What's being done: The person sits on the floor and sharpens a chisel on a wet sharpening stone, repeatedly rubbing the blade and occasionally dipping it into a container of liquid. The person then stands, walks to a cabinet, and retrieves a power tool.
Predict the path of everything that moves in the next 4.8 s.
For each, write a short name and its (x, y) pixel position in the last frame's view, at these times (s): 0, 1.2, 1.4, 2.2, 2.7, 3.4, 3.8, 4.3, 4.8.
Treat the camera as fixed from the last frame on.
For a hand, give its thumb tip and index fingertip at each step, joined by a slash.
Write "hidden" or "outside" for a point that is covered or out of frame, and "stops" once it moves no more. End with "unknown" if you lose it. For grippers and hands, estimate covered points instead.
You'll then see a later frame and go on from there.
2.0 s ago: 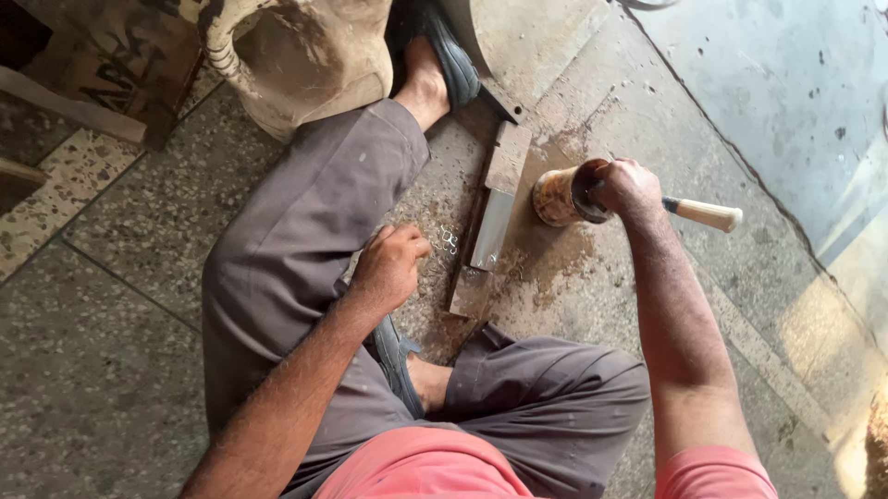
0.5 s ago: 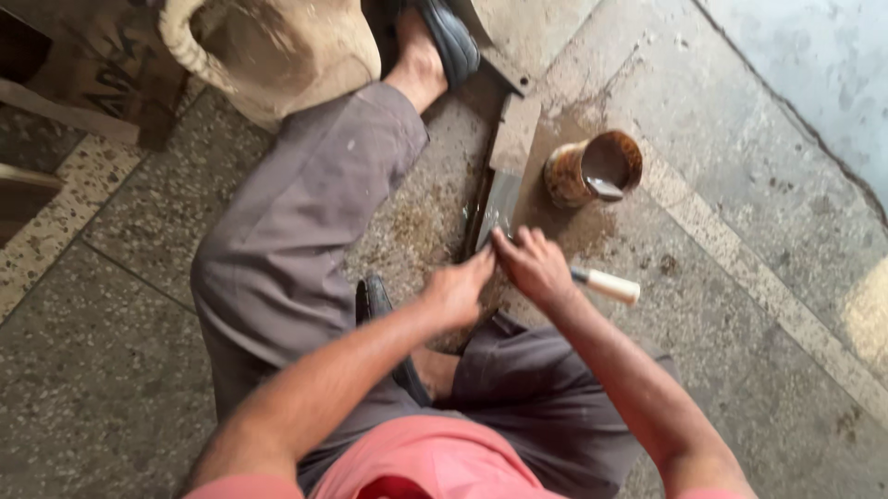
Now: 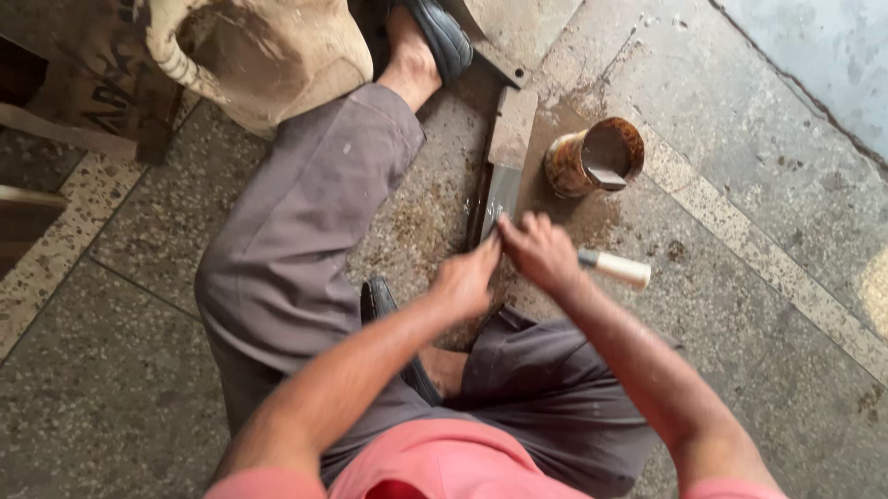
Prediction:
chisel with pale wooden handle: (580, 256) (576, 272) (590, 231) (593, 221) (589, 228) (592, 202) (590, 211) (590, 207) (594, 231)
left hand: (472, 279)/(490, 224) (486, 311)/(489, 235) (499, 273)/(511, 199) (501, 269)/(512, 197) (496, 261)/(505, 189) (501, 252)/(510, 176) (497, 253)/(508, 182) (498, 248)/(511, 174) (506, 267)/(517, 187)
right hand: (508, 228)/(505, 198) (510, 238)/(504, 206) (519, 224)/(520, 196) (519, 210)/(526, 186) (530, 211)/(524, 182) (521, 191)/(521, 166) (518, 195)/(519, 174) (524, 190)/(528, 169) (532, 203)/(529, 176)

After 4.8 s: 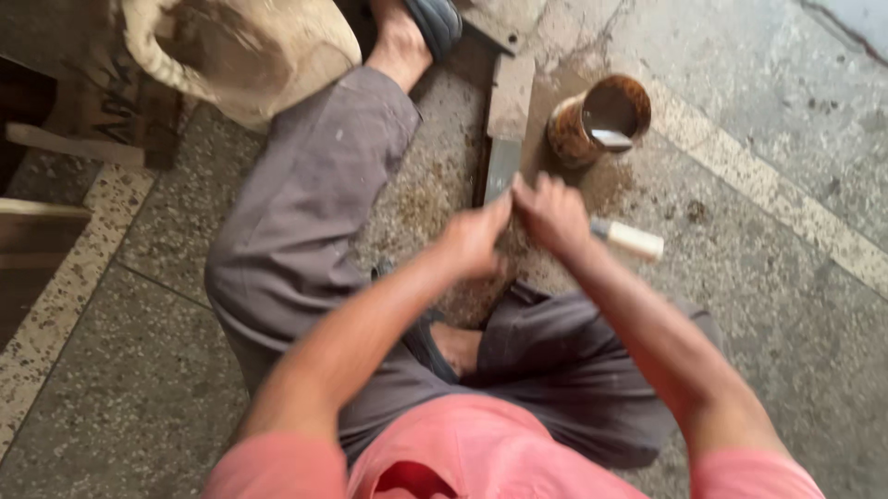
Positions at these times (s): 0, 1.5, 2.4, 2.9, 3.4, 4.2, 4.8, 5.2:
chisel with pale wooden handle: (592, 225) (584, 210) (576, 220) (572, 254) (560, 265) (565, 248) (576, 225) (576, 235)
left hand: (505, 270)/(508, 188) (495, 264)/(498, 190) (493, 266)/(498, 190) (490, 282)/(493, 198) (479, 289)/(479, 213) (479, 278)/(482, 204) (485, 268)/(488, 195) (488, 282)/(483, 206)
right hand: (527, 201)/(521, 174) (509, 207)/(510, 183) (509, 204)/(512, 185) (508, 222)/(508, 191) (500, 231)/(486, 198) (501, 217)/(491, 187) (508, 219)/(507, 190) (504, 223)/(506, 197)

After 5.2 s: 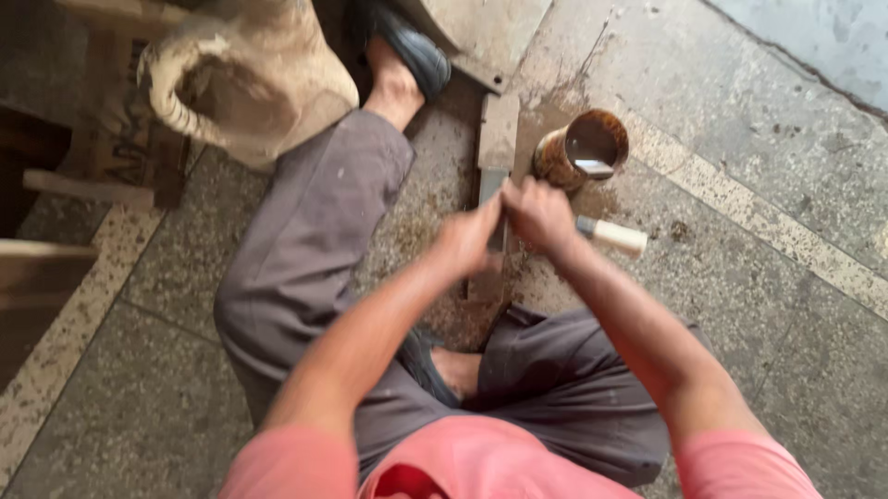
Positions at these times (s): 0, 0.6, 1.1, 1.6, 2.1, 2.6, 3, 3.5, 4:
chisel with pale wooden handle: (579, 223) (574, 223) (570, 257) (574, 253) (582, 215) (581, 200) (586, 192) (578, 207) (568, 238)
left hand: (494, 271)/(487, 197) (496, 260)/(495, 188) (490, 296)/(487, 212) (490, 293)/(486, 215) (501, 261)/(502, 185) (502, 241)/(506, 171) (498, 239)/(505, 166) (498, 246)/(501, 175) (490, 269)/(487, 195)
right hand: (508, 213)/(509, 188) (507, 204)/(510, 181) (509, 228)/(499, 196) (509, 223)/(502, 195) (513, 203)/(510, 180) (510, 192)/(511, 172) (514, 184)/(516, 163) (511, 192)/(513, 171) (508, 207)/(499, 176)

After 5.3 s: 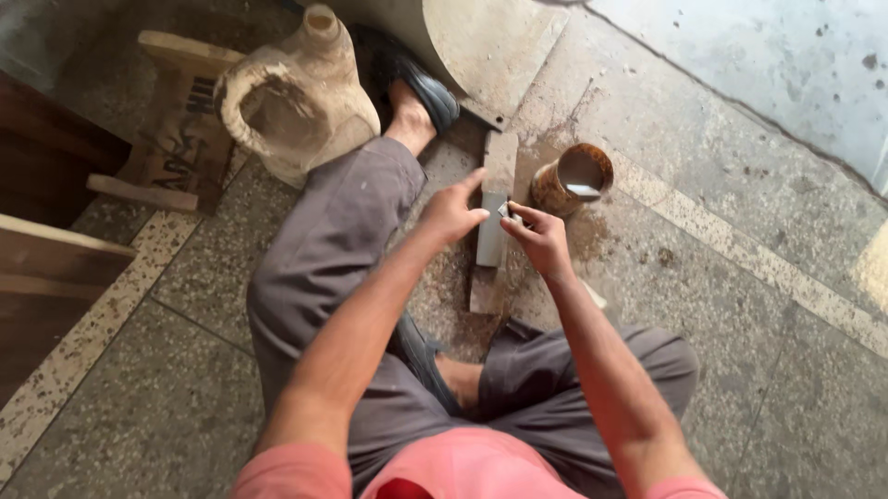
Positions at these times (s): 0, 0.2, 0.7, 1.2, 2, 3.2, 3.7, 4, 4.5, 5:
chisel with pale wooden handle: (552, 256) (536, 293) (582, 362) (547, 304) (684, 200) (560, 305) (566, 292) (565, 268) (561, 291) (563, 261)
left hand: (489, 216)/(486, 171) (527, 259)/(533, 222) (584, 308)/(595, 307) (524, 277)/(524, 276) (446, 239)/(454, 234) (505, 307)/(502, 260) (506, 290)/(509, 240) (502, 283)/(504, 234) (503, 286)/(505, 233) (506, 280)/(510, 229)
right hand: (507, 209)/(512, 193) (549, 260)/(521, 247) (627, 332)/(580, 321) (543, 299)/(533, 295) (622, 169)/(617, 175) (528, 295)/(507, 254) (528, 280)/(510, 243) (532, 267)/(510, 229) stops

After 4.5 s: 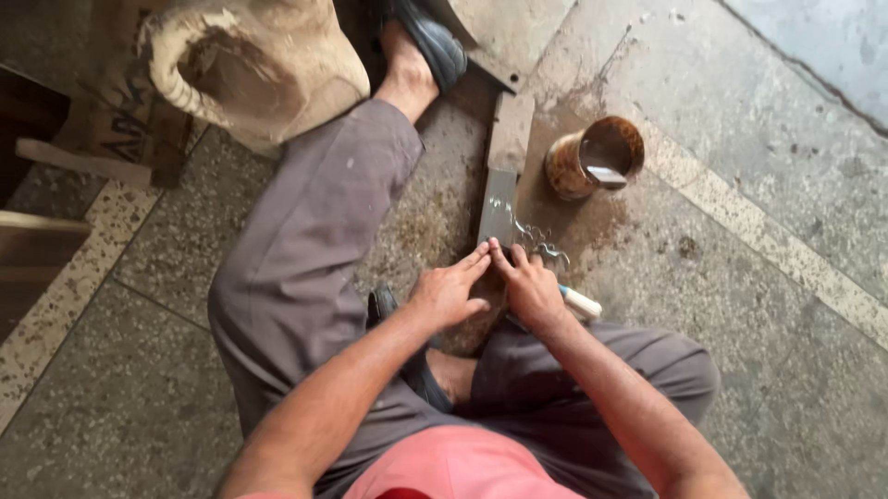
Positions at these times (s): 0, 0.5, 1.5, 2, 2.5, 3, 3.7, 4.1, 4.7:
chisel with pale wooden handle: (548, 284) (553, 251) (549, 237) (549, 254) (537, 282) (537, 246) (543, 255) (544, 255) (550, 216)
left hand: (485, 277)/(491, 219) (490, 271)/(495, 216) (483, 254)/(484, 198) (477, 272)/(482, 218) (483, 264)/(488, 203) (481, 246)/(487, 191) (475, 263)/(480, 206) (471, 261)/(481, 205) (471, 264)/(477, 211)
right hand: (517, 253)/(497, 212) (516, 249)/(498, 210) (515, 226)/(497, 188) (516, 237)/(489, 201) (508, 259)/(490, 214) (508, 227)/(497, 188) (515, 234)/(492, 193) (513, 238)/(491, 200) (520, 226)/(486, 189)

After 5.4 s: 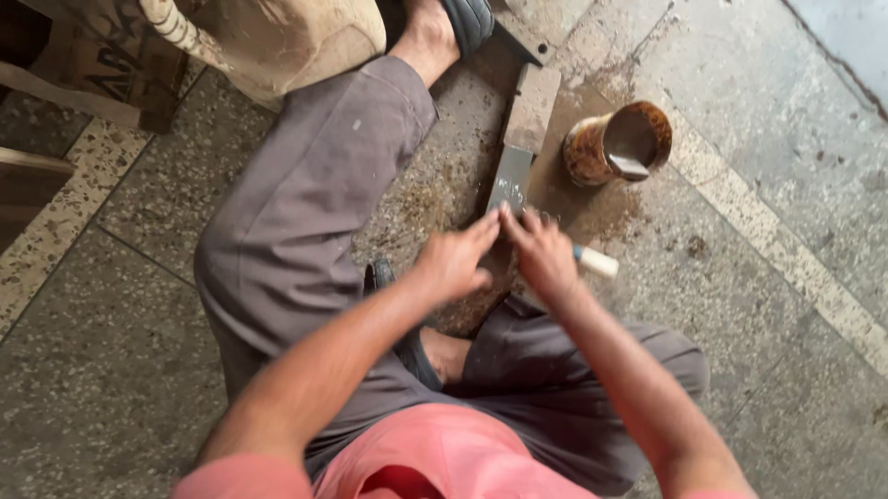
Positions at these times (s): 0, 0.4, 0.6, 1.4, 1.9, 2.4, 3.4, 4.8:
chisel with pale wooden handle: (563, 247) (569, 239) (569, 238) (566, 251) (569, 227) (573, 224) (559, 282) (574, 250)
left hand: (482, 272)/(491, 212) (489, 251)/(498, 200) (496, 250)/(509, 192) (491, 264)/(505, 208) (489, 242)/(505, 192) (501, 247)/(510, 193) (487, 285)/(503, 224) (495, 245)/(483, 191)
right hand: (535, 238)/(504, 196) (526, 242)/(514, 191) (534, 222)/(518, 182) (531, 238)/(509, 197) (535, 226)/(518, 179) (535, 231)/(518, 182) (532, 247)/(513, 203) (522, 238)/(522, 201)

